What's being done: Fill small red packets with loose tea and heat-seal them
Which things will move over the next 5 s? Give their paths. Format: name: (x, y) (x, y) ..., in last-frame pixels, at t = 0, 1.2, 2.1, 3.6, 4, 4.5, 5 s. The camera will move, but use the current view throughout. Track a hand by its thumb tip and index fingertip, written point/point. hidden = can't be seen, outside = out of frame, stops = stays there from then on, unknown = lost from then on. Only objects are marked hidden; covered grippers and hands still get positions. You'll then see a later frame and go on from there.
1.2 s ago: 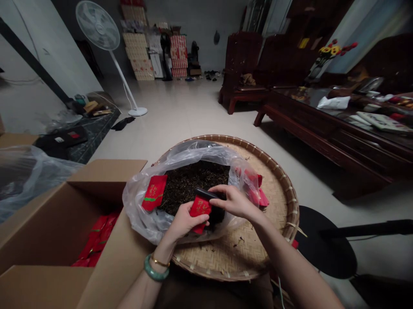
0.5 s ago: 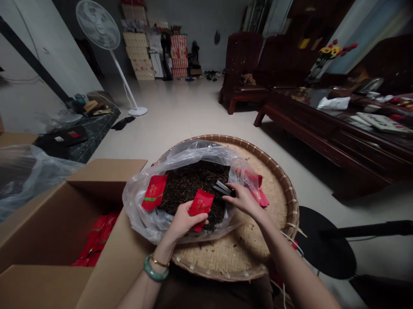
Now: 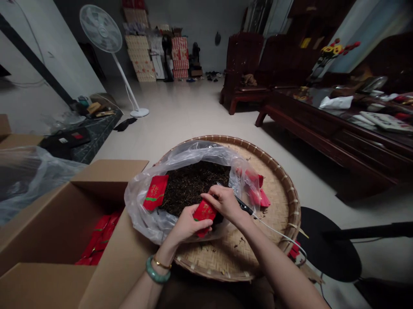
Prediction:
black handheld heat sealer: (240, 203) (223, 196) (234, 193) stops
small red tea packet: (156, 192) (158, 190) (203, 210) (203, 212) (197, 206) (200, 206) (201, 206)
left hand: (215, 222)/(209, 216) (158, 192)/(154, 183) (203, 215)/(202, 202) (201, 211)/(202, 208) (191, 203)/(192, 198) (192, 202)/(196, 198) (190, 203)/(189, 192)
right hand: (202, 194)/(208, 201) (222, 196)/(221, 196) (209, 203)/(208, 191) (210, 202)/(212, 203) (211, 208)/(205, 205) (209, 204)/(202, 204) (211, 201)/(200, 206)

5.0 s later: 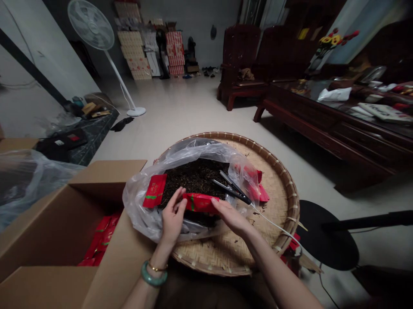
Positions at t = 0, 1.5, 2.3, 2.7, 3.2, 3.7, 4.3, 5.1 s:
small red tea packet: (200, 203) (177, 197) (177, 196) (181, 198) (184, 197) (188, 199) stops
handful of loose tea leaves: hidden hidden (199, 188) (207, 190) (208, 192) (212, 191) (203, 183) (196, 187)
left hand: (189, 201)/(187, 190) (181, 200)/(177, 188) (181, 200)/(176, 188) (185, 200)/(181, 188) (188, 202)/(183, 188) (191, 202)/(187, 188) (195, 201)/(193, 184) (195, 201)/(192, 185)
right hand: (210, 199)/(199, 204) (198, 213)/(187, 200) (199, 193)/(199, 187) (209, 181)/(206, 182) (211, 181)/(210, 179) (216, 181)/(210, 176) (217, 168)/(202, 168) (195, 178)/(190, 169)

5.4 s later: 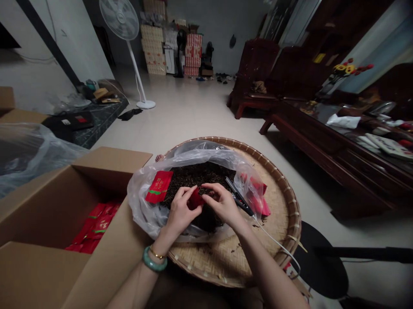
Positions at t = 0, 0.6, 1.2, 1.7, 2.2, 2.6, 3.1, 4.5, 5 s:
small red tea packet: (196, 199) (196, 201) (195, 200) (193, 200) (183, 198) (183, 200) (190, 202) (196, 201) (196, 201)
left hand: (199, 203)/(198, 186) (199, 205)/(200, 189) (196, 204)/(196, 187) (194, 204)/(195, 186) (187, 197)/(184, 181) (188, 198)/(186, 182) (194, 202)/(194, 184) (197, 205)/(199, 185) (196, 205)/(198, 186)
right hand: (203, 196)/(202, 184) (207, 196)/(201, 197) (202, 196)/(196, 192) (196, 206)/(192, 188) (206, 216)/(195, 204) (202, 210)/(199, 205) (211, 198)/(210, 193) (206, 193)/(203, 191) (205, 196)/(203, 196)

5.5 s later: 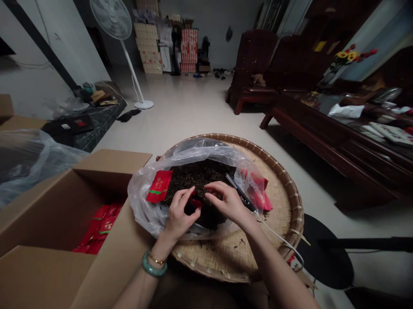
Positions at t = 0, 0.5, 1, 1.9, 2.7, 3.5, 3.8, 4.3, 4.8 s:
small red tea packet: (194, 203) (197, 201) (200, 201) (204, 214) (198, 213) (196, 209) (203, 212) (200, 209) (201, 206)
left hand: (196, 204)/(195, 187) (200, 206)/(199, 192) (205, 210)/(203, 200) (206, 220)/(210, 207) (201, 212)/(205, 209) (202, 213)/(204, 203) (199, 212)/(207, 203) (207, 214)/(207, 202) (198, 202)/(198, 199)
right hand: (207, 195)/(203, 190) (206, 197)/(202, 196) (213, 192)/(207, 193) (222, 213)/(215, 215) (223, 203)/(213, 201) (212, 209)/(209, 210) (214, 212)/(213, 214) (212, 208)/(211, 213) (216, 196)/(215, 196)

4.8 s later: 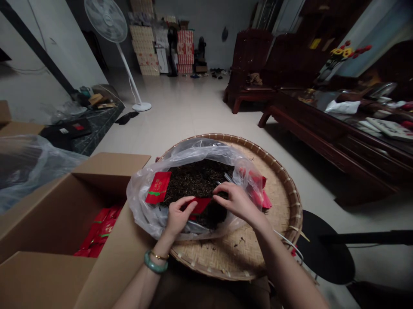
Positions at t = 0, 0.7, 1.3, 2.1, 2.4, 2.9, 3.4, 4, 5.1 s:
black handheld heat sealer: (235, 189) (235, 189) (235, 189) (224, 197) (217, 195) (228, 190) (221, 195) (226, 191) (241, 196)
left hand: (196, 202)/(196, 199) (210, 217)/(207, 210) (215, 214)/(210, 208) (214, 215)/(210, 210) (213, 219)/(210, 210) (213, 222)/(210, 212) (214, 221)/(211, 211) stops
right hand: (214, 196)/(213, 195) (203, 193)/(204, 194) (215, 187)/(214, 185) (218, 207)/(214, 193) (212, 200)/(209, 193) (219, 193)/(216, 186) (216, 200)/(213, 193) (221, 196)/(219, 188) (212, 190)/(208, 194)

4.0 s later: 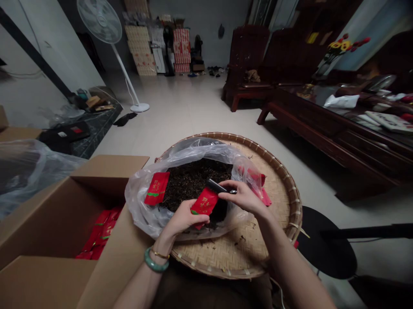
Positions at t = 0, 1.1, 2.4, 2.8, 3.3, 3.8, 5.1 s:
black handheld heat sealer: (223, 190) (239, 195) stops
small red tea packet: (157, 188) (157, 188) (190, 202) (196, 208) (197, 201) (199, 204) (179, 197)
left hand: (211, 218)/(208, 211) (211, 218)/(207, 211) (188, 197)/(187, 194) (198, 202)/(195, 197) (189, 199)/(190, 195) (195, 208)/(195, 193) (183, 201)/(180, 188)
right hand: (218, 195)/(217, 187) (210, 190)/(206, 193) (198, 193)/(195, 178) (203, 195)/(198, 186) (206, 201)/(203, 197) (206, 206)/(201, 202) (202, 210)/(196, 196)

